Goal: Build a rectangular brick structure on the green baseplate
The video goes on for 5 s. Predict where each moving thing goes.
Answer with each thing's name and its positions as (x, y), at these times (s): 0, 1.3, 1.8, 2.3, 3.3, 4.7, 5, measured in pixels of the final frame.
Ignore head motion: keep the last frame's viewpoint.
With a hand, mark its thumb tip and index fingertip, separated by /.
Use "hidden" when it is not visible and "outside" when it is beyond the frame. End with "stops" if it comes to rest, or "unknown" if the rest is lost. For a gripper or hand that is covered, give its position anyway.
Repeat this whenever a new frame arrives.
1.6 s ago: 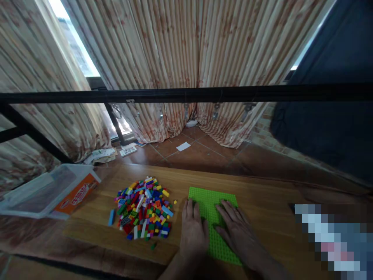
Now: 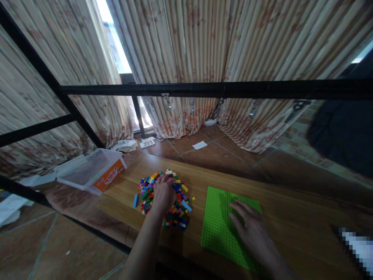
dark blue brick: hidden (203, 189) (228, 216) (243, 211) (236, 215) (231, 215) (231, 215)
left hand: (170, 189)/(176, 181) (200, 191)/(203, 195) (225, 209)/(225, 227) (216, 207)/(220, 205) (223, 230)/(224, 204) (214, 211)/(218, 198) (215, 212)/(219, 202)
right hand: (233, 214)/(229, 206) (236, 212)/(231, 204) (230, 221)/(226, 215) (246, 214)/(241, 209) (240, 218)/(233, 214) (235, 218)/(231, 215) (235, 218)/(231, 216)

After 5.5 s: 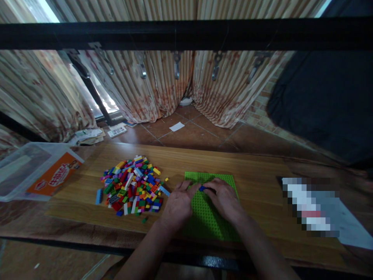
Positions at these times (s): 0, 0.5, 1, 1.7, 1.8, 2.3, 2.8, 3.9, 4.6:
left hand: (189, 198)/(201, 185) (193, 197)/(201, 186) (194, 197)/(200, 186) (192, 196)/(200, 185) (191, 196)/(200, 184) (194, 196)/(200, 184) (196, 198)/(201, 186) (204, 191)/(206, 187) (203, 191)/(204, 189)
right hand: (205, 190)/(201, 189) (205, 189)/(202, 188) (205, 189)/(202, 188) (207, 190)/(204, 189) (207, 189)/(204, 188) (212, 184)/(209, 186) (207, 188)/(206, 189) (223, 187)/(216, 185) (218, 189)/(212, 186)

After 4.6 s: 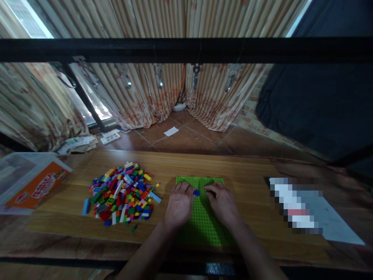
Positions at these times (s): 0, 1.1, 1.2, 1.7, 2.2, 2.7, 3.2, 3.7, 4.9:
left hand: (194, 195)/(195, 193) (195, 196)/(197, 195) (195, 196)/(197, 195) (195, 195)/(197, 194) (195, 196)/(197, 194) (195, 197)/(196, 195) (189, 199)/(192, 196) (178, 189)/(178, 193) (98, 205)/(103, 200)
right hand: (209, 192)/(203, 190) (206, 191)/(200, 193) (205, 191)/(200, 193) (204, 191)/(200, 193) (204, 191)/(200, 193) (202, 190)/(200, 190) (197, 190)/(197, 188) (193, 191)/(197, 193) (194, 194)/(195, 195)

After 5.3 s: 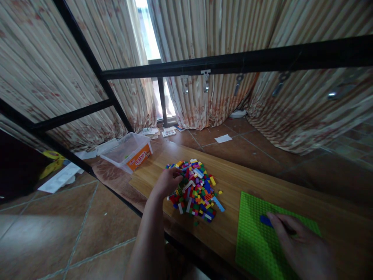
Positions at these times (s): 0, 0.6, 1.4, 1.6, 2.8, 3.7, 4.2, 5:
left hand: (181, 177)/(183, 174) (183, 175)/(186, 174) (191, 176)/(196, 175) (196, 181)/(199, 181) (168, 201)/(170, 194) (171, 202)/(173, 196) (173, 192)/(175, 188) (182, 191)/(183, 191)

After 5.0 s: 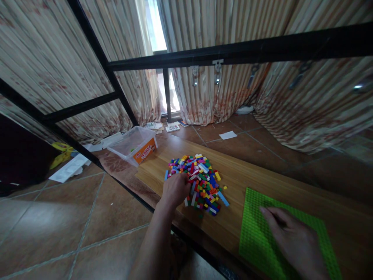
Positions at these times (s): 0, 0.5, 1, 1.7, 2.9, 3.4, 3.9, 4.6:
short light blue brick: hidden hidden hidden hidden hidden (195, 165) (238, 189) (302, 218)
left hand: (188, 184)/(188, 185) (180, 176)/(181, 179) (187, 176)/(187, 179) (169, 179)/(173, 175) (171, 171)/(174, 168) (194, 167)/(195, 169) (238, 186)/(235, 191) (261, 205)/(265, 207)
right hand: (264, 212)/(263, 214) (264, 212)/(263, 212) (263, 210)/(263, 212) (262, 212)/(262, 212) (260, 211)/(257, 210) (262, 207)/(260, 209) (271, 206)/(266, 200) (300, 221)/(295, 216)

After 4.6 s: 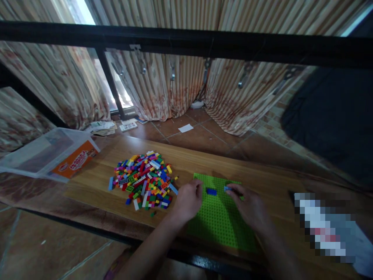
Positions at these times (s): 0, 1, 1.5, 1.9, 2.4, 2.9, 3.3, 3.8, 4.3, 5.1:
short light blue brick: (227, 188) (220, 193) stops
long light blue brick: (174, 189) (174, 189) (174, 189) (174, 189) (174, 189) (174, 189) (174, 189) (174, 189) (173, 189) (190, 188)
left hand: (201, 188)/(206, 188) (209, 206)/(219, 192) (212, 204)/(219, 193) (210, 206)/(217, 190) (203, 192)/(208, 178) (205, 193)/(207, 178) (198, 187)/(201, 173) (149, 159)/(148, 153) (136, 158)/(134, 154) (171, 167)/(171, 163)
right hand: (226, 191)/(225, 188) (220, 194)/(219, 194) (221, 194)/(220, 194) (223, 194)/(222, 188) (228, 189)/(223, 189) (221, 192)/(218, 193) (218, 186)/(216, 185) (188, 189)/(184, 189) (176, 194)/(171, 192) (195, 190)/(189, 187)

